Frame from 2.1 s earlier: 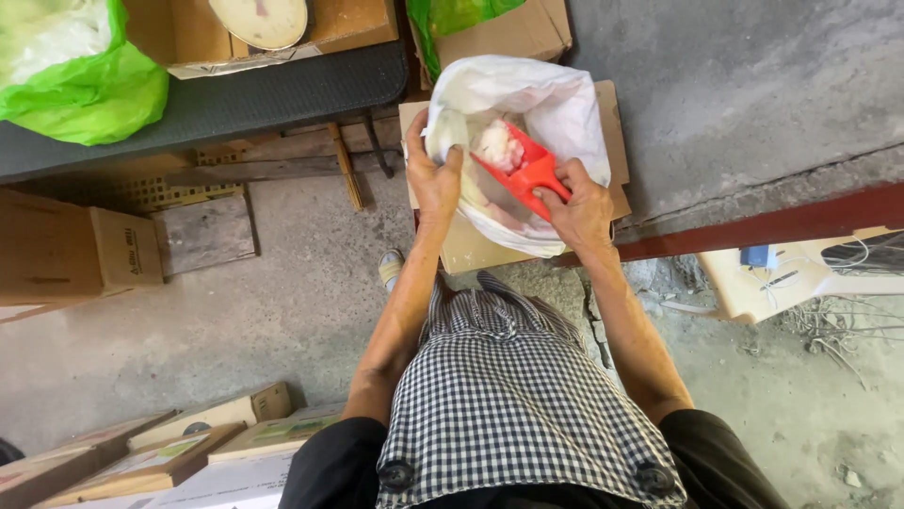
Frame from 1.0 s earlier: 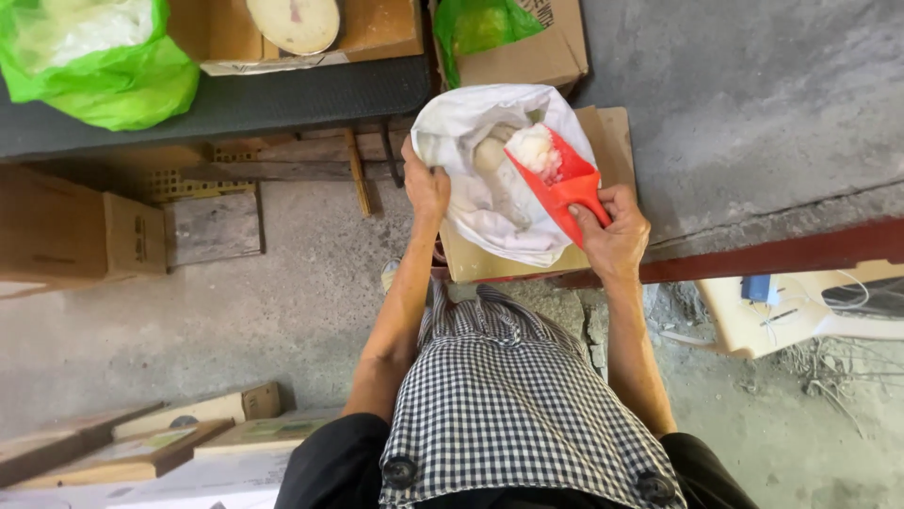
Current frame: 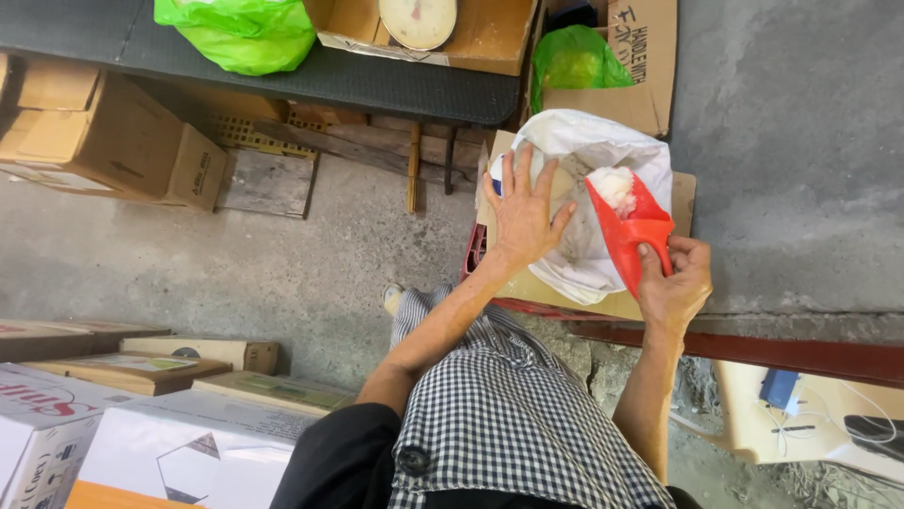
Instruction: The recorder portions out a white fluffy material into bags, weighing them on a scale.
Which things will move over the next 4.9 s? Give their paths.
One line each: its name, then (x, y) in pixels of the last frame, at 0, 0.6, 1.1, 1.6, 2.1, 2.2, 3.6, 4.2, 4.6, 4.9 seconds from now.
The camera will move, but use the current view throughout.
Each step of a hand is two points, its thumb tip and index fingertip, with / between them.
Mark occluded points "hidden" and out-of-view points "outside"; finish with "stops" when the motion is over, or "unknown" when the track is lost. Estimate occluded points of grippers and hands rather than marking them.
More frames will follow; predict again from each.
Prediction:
red plastic scoop: (633, 228) (573, 206) (438, 158) (402, 61) outside outside outside outside outside outside
left hand: (573, 209)/(557, 164) (489, 193)/(477, 148) (371, 189)/(351, 152) (353, 157)/(336, 124) outside outside outside outside outside outside
right hand: (645, 246)/(671, 243) (593, 229)/(627, 215) (480, 183)/(500, 164) (450, 87)/(473, 66) outside outside outside outside outside outside

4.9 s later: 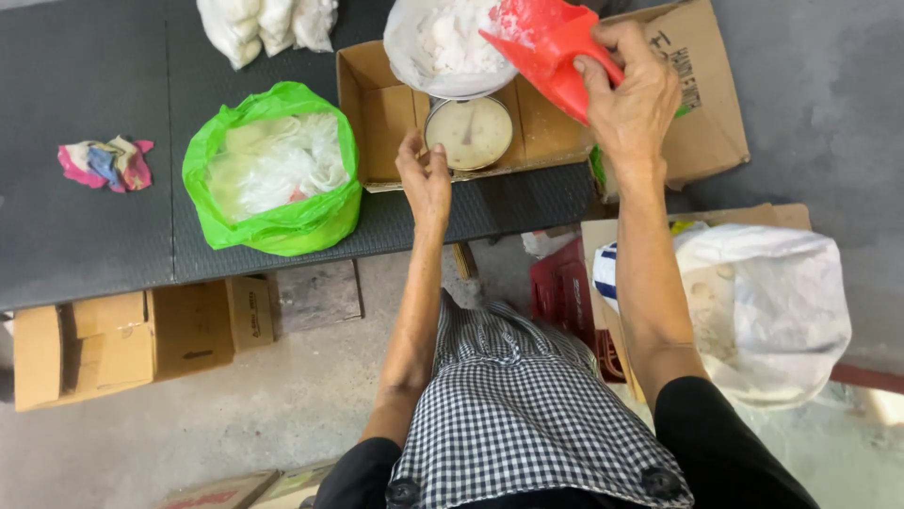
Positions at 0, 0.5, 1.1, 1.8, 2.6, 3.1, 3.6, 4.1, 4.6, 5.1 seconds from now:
red plastic scoop: (551, 49) (722, 232) (716, 295) stops
thin translucent plastic bag of white material: (449, 40) (449, 40) (449, 40) (449, 40) (449, 40) (449, 40) (449, 40) (449, 40) (449, 40) (447, 14)
left hand: (437, 146)/(413, 131) (544, 212)/(541, 185) (753, 304)/(741, 269) (766, 297)/(766, 281) (800, 288)/(789, 254) (800, 334)/(810, 290) (614, 279)/(598, 248) (477, 241)/(459, 216) (401, 127)/(381, 107) (399, 42)/(374, 28)
right hand: (581, 58)/(602, 34) (776, 269)/(810, 257) (798, 279)/(787, 267) (792, 339)/(766, 303) (832, 324)/(804, 290) outside (677, 244)/(679, 224) (515, 209)/(517, 186) (558, 28)/(558, 17) (503, 13)/(518, 1)

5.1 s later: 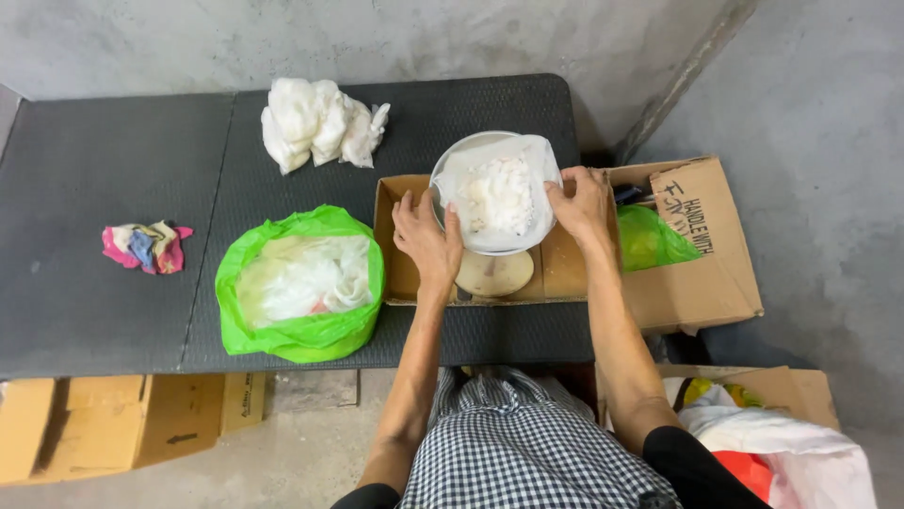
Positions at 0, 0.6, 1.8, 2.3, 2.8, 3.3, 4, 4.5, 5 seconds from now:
thin translucent plastic bag of white material: (499, 194) (494, 195) (483, 195) (484, 191) (497, 195) (496, 197) (486, 196) (482, 180) (497, 186)
left hand: (450, 210)/(429, 191) (453, 201)/(445, 187) (393, 137)/(388, 116) (434, 115)/(412, 63) (530, 150)/(486, 90) (486, 212)/(478, 149) (468, 133)/(461, 90) unknown
right hand: (548, 187)/(562, 178) (533, 200)/(550, 183) (537, 206)/(548, 201) (565, 131)/(568, 126) (555, 120)/(563, 116) (560, 165)/(556, 157) (539, 188)/(546, 182) (557, 70)/(568, 72) (527, 63)/(538, 69)

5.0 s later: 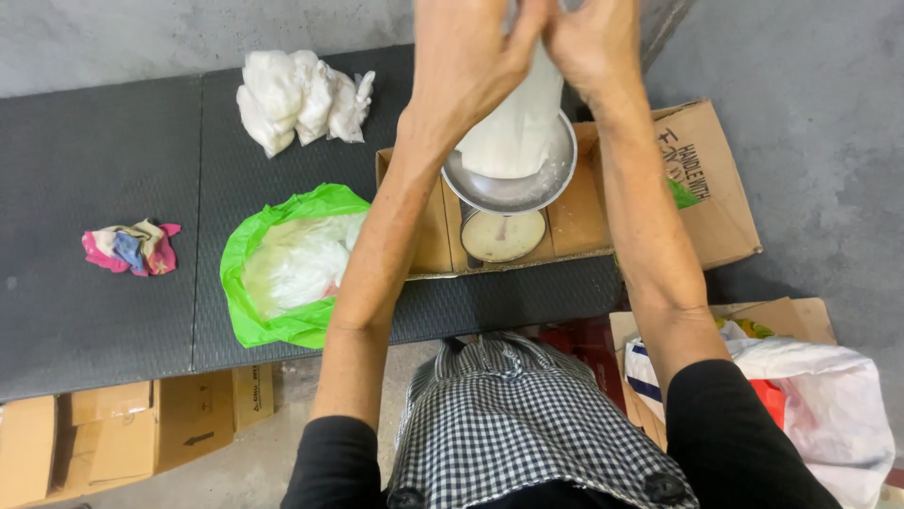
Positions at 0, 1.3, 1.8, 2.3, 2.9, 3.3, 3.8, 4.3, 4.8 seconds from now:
thin translucent plastic bag of white material: (511, 127) (498, 163) (494, 157) (498, 162) (495, 160) (558, 192) (487, 178) (487, 175) (493, 169)
right hand: outside (684, 11)/(687, 15) (607, 160)/(587, 121) (531, 158)/(537, 119) (539, 217)/(531, 225) (510, 145)/(493, 147) (510, 159)/(507, 157) (492, 180)/(488, 139) (488, 159)/(497, 140)

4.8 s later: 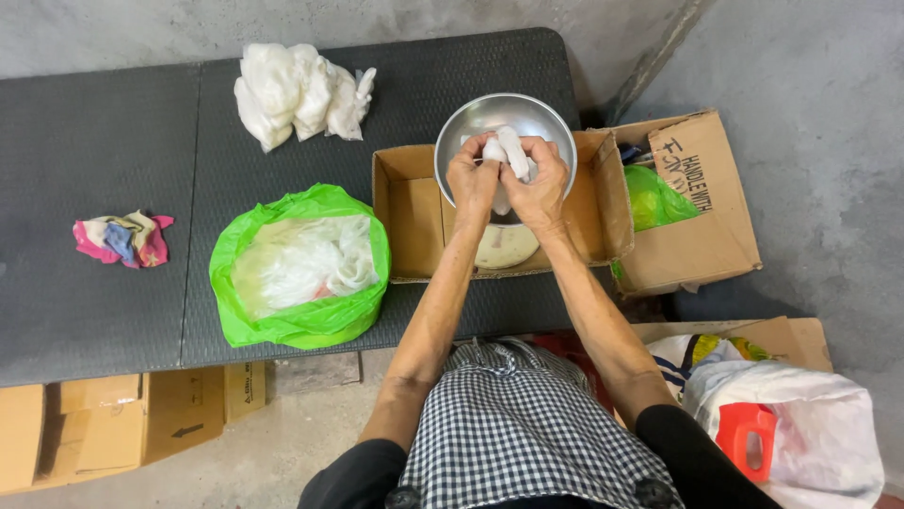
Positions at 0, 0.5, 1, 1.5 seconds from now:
left hand: (494, 146)/(494, 136) (500, 154)/(495, 145) (503, 159)/(505, 165) (498, 162)/(492, 149)
right hand: (500, 163)/(512, 144) (515, 143)/(514, 133) (515, 149)/(514, 133) (520, 154)/(511, 147)

